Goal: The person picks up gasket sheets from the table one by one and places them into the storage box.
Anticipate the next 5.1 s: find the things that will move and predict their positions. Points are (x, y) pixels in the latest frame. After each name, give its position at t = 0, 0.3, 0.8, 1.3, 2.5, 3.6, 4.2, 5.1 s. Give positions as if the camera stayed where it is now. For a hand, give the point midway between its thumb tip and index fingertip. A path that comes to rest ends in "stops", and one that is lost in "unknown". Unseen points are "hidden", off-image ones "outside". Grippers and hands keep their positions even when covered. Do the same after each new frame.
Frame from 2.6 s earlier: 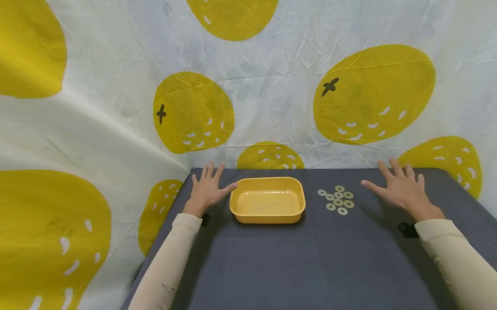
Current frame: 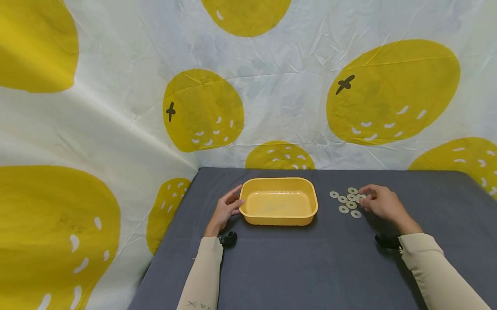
metal ring gasket: (360, 199) (354, 190) (335, 182) (312, 180) (265, 180) (256, 195) (256, 199) (254, 199)
right hand: (365, 198) (359, 190) (341, 183) (319, 180) (271, 180) (260, 194) (260, 199) (270, 175)

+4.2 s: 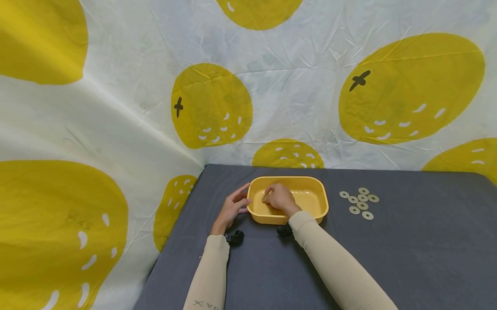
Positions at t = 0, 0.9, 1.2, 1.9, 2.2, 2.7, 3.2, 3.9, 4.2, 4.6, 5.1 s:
right hand: (269, 198) (280, 174) (326, 169) (365, 190) (370, 201) (368, 206) (367, 206) (370, 206) (370, 206) (368, 205) (366, 198)

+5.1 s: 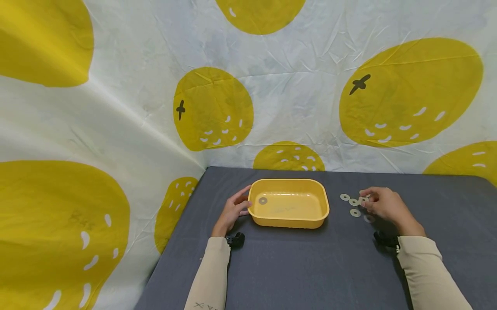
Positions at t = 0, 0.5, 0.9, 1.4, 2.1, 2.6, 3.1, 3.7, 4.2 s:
metal ring gasket: (363, 201) (361, 191) (354, 185) (338, 185) (317, 188) (304, 191) (289, 187) (277, 190) (271, 189)
right hand: (367, 200) (368, 192) (360, 186) (344, 186) (323, 188) (311, 190) (296, 187) (283, 190) (277, 189)

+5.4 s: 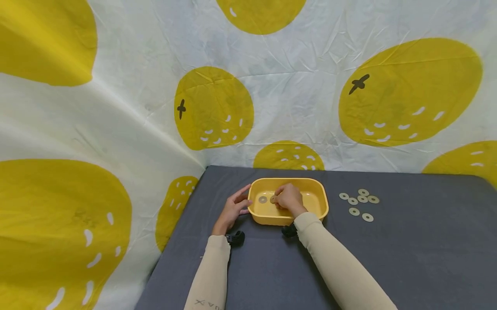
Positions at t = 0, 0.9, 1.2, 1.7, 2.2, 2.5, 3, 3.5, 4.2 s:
right hand: (278, 198) (278, 188) (292, 183) (357, 177) (379, 187) (381, 198) (382, 199) stops

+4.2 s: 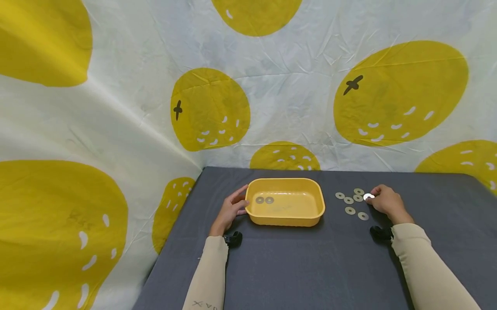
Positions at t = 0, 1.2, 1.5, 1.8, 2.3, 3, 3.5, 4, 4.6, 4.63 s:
metal ring gasket: (369, 197) (370, 195) (370, 194) (370, 191) (355, 183) (328, 175) (309, 181) (291, 186) (280, 189) (280, 189)
right hand: (379, 199) (378, 195) (379, 193) (378, 191) (363, 182) (335, 174) (316, 181) (298, 185) (286, 189) (286, 189)

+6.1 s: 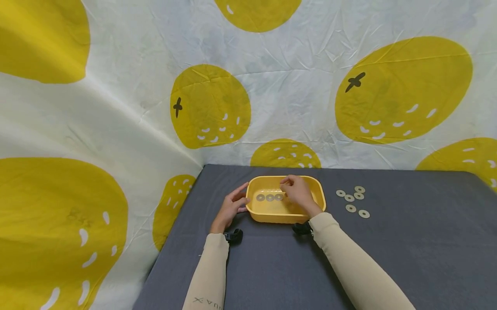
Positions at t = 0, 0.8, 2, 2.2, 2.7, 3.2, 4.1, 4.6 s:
metal ring gasket: (363, 214) (363, 214) (364, 213) (365, 213) (365, 212) (364, 211) (362, 195) (358, 190)
right hand: (286, 185) (356, 188) (370, 215) (371, 215) (370, 215) (368, 214) (368, 196) (364, 191)

